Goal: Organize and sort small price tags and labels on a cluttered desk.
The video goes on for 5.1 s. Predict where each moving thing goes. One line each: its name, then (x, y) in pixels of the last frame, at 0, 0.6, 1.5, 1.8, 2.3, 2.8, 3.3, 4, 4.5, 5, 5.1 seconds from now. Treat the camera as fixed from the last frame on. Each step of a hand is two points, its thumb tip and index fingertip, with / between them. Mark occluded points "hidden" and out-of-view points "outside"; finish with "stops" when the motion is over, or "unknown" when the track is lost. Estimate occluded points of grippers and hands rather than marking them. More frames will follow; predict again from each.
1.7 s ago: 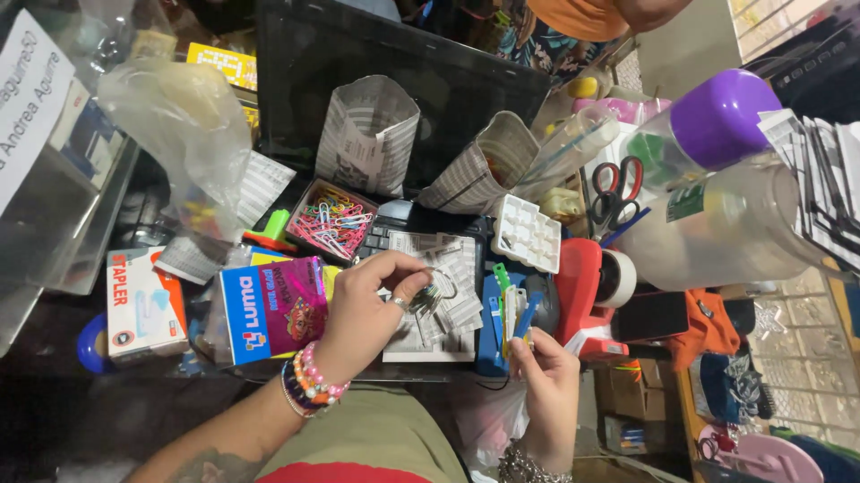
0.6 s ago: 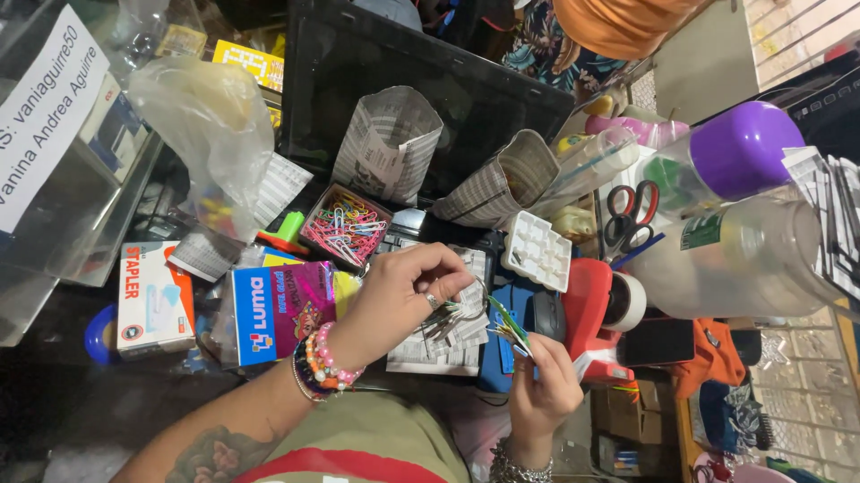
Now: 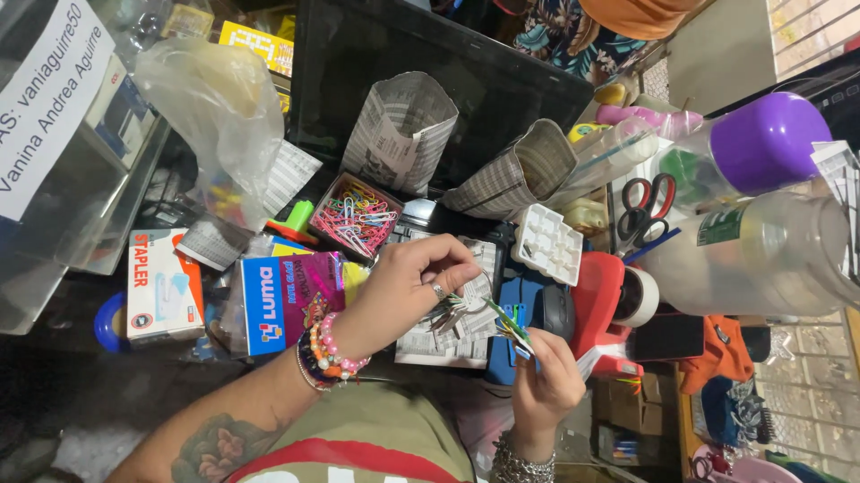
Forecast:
metal ring with hanging tags: (456, 303) (458, 268) (468, 275) (469, 277) (461, 269) (471, 290) (476, 292) (475, 290) (473, 284) stops
bunch of green, yellow, white and blue tags: (513, 331) (498, 324) (527, 304) (520, 313) (509, 316) (524, 317) (521, 320) (515, 326) (514, 316) (523, 323) (526, 323)
left hand: (478, 270)/(469, 279) (464, 236)/(459, 246) (479, 245)/(472, 251) (483, 249)/(476, 255) (462, 232)/(460, 241) (482, 261)/(474, 267) (488, 264)/(482, 270) (479, 259)/(474, 268) (477, 255)/(473, 263) stops
right hand: (526, 345)/(522, 334) (506, 334)/(506, 327) (537, 316)/(537, 310) (549, 327)/(531, 309) (528, 328)/(523, 314) (543, 330)/(535, 322) (541, 330)/(530, 321) (530, 330)/(528, 322) (509, 328)/(518, 322) (515, 331)/(499, 356) (518, 333)/(504, 360)

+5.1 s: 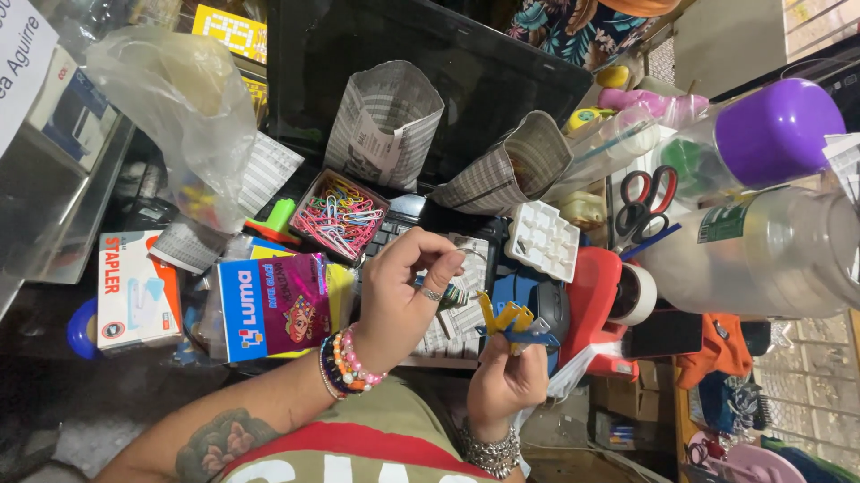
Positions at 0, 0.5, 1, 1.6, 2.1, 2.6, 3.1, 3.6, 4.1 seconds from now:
metal ring with hanging tags: (456, 283) (448, 291) (446, 294) (458, 297) (452, 296) (448, 298) (449, 285) (446, 307) (441, 304)
bunch of green, yellow, white and blue tags: (515, 323) (550, 333) (567, 324) (510, 328) (497, 330) (486, 338) (515, 324) (483, 330) (471, 331)
left hand: (456, 254)/(453, 260) (446, 256)/(444, 264) (438, 262)/(436, 270) (463, 260)/(458, 269) (457, 265)/(452, 270) (444, 264)/(442, 270) (447, 259)/(444, 265) (448, 276)/(446, 283) (429, 266)/(428, 272)
right hand: (506, 334)/(493, 360) (536, 345)/(521, 373) (552, 333)/(531, 350) (513, 334)/(522, 334) (512, 342)/(517, 331) (485, 341)/(492, 339) (509, 331)/(504, 354) (510, 336)/(496, 322) (470, 333)/(471, 326)

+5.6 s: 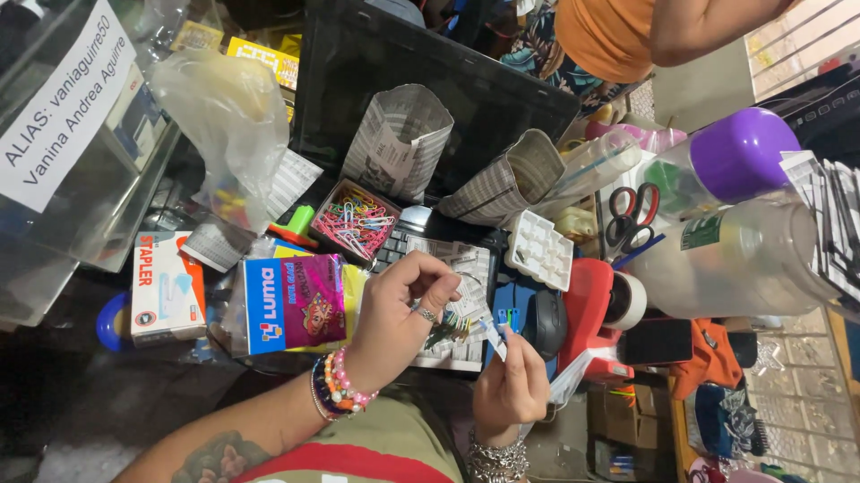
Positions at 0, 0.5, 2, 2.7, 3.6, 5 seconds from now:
metal ring with hanging tags: (453, 315) (452, 321) (444, 279) (419, 276) (494, 178) (461, 311)
bunch of green, yellow, white and blue tags: (494, 337) (492, 339) (499, 298) hidden hidden hidden
left hand: (455, 278)/(452, 288) (455, 281)/(454, 290) (442, 239)/(438, 247) (398, 236)/(396, 245) (477, 117)/(479, 130) (459, 288)/(450, 287)
right hand: (515, 341)/(509, 331) (515, 346)/(507, 331) (525, 313)/(516, 287) (542, 345)/(543, 340) (513, 344)/(508, 344) (507, 334)/(501, 320)

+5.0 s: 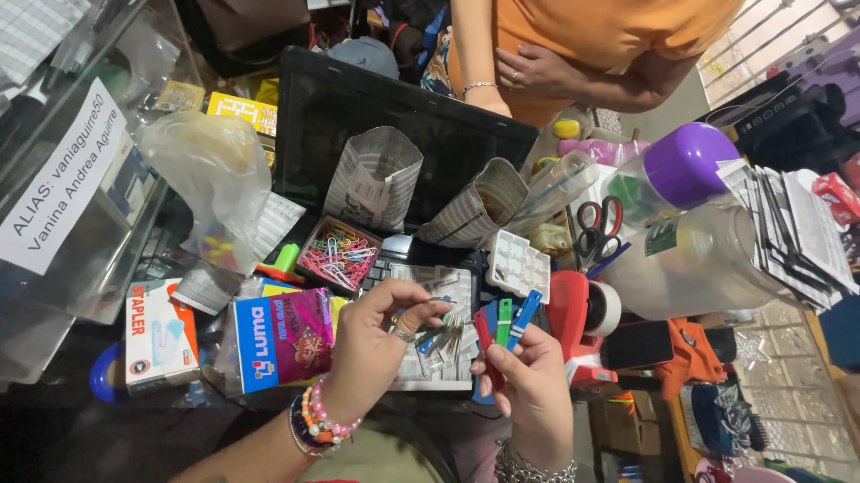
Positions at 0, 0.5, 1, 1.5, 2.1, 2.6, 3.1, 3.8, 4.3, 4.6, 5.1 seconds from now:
metal ring with hanging tags: (441, 326) (435, 326) (443, 328) (446, 330) (440, 331) (439, 330) (439, 328) (418, 318) (425, 326) (427, 326) (444, 329)
bunch of blue, green and red tags: (505, 327) (509, 326) (492, 338) (502, 343) (490, 347) (481, 347) (483, 355) hidden hidden hidden hidden
single blue plastic tag: (433, 330) (433, 330) (433, 330) (433, 330) (433, 330) (433, 330) (433, 330) (439, 315) (493, 329) (468, 330) (479, 335)
left hand: (438, 305)/(430, 304) (424, 304)/(421, 303) (444, 313)/(437, 312) (436, 303)/(433, 304) (439, 304)/(439, 309) (436, 303)/(436, 308) (437, 305)/(435, 308) (409, 288)/(409, 289) (418, 303)/(422, 308) (420, 304)/(418, 307) (433, 309)/(428, 310)
right hand: (490, 346)/(483, 333) (505, 330)/(494, 339) (488, 356)/(487, 371) (508, 350)/(497, 388) (499, 363)/(494, 396) (488, 351)/(474, 382) (490, 366)/(501, 416) (439, 339)/(455, 343) (493, 322)/(495, 321) (494, 334)/(487, 318) (493, 346)/(480, 342)

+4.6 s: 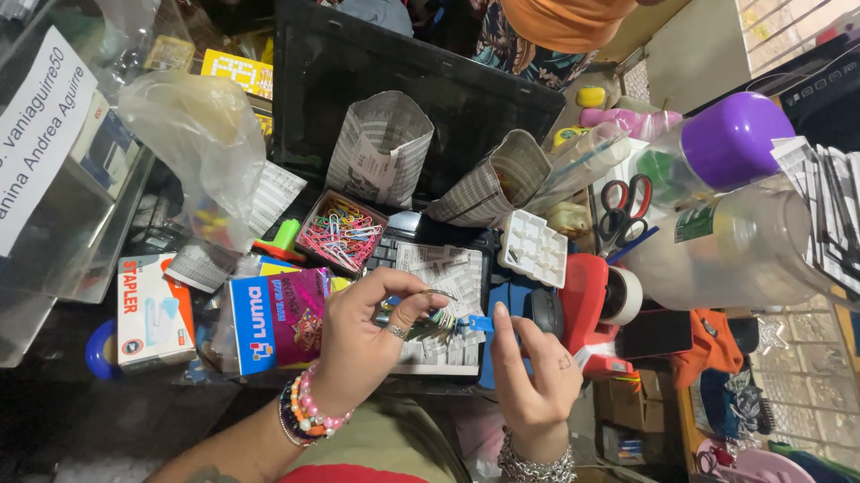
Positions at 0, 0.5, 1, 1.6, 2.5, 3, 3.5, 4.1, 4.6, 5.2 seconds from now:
metal ring with hanging tags: (435, 317) (453, 318) (458, 350) (480, 354) (499, 411) (485, 424) (491, 452) (494, 358) (466, 365) (557, 389)
left hand: (428, 293)/(426, 295) (442, 296)/(437, 297) (458, 321)/(457, 334) (477, 352)/(457, 366) (499, 456)/(479, 455) (481, 444)/(449, 472) (488, 463)/(447, 478) (481, 355)/(494, 327) (461, 378)/(455, 359) (428, 419)/(424, 393)
right hand: (508, 325)/(501, 308) (506, 340)/(491, 333) (484, 338)/(478, 342) (502, 351)/(494, 360) (510, 408)/(504, 416) (513, 438)/(493, 442) (518, 465)/(501, 467) (507, 363)/(504, 371) (508, 344)/(498, 359) (619, 393)/(595, 420)

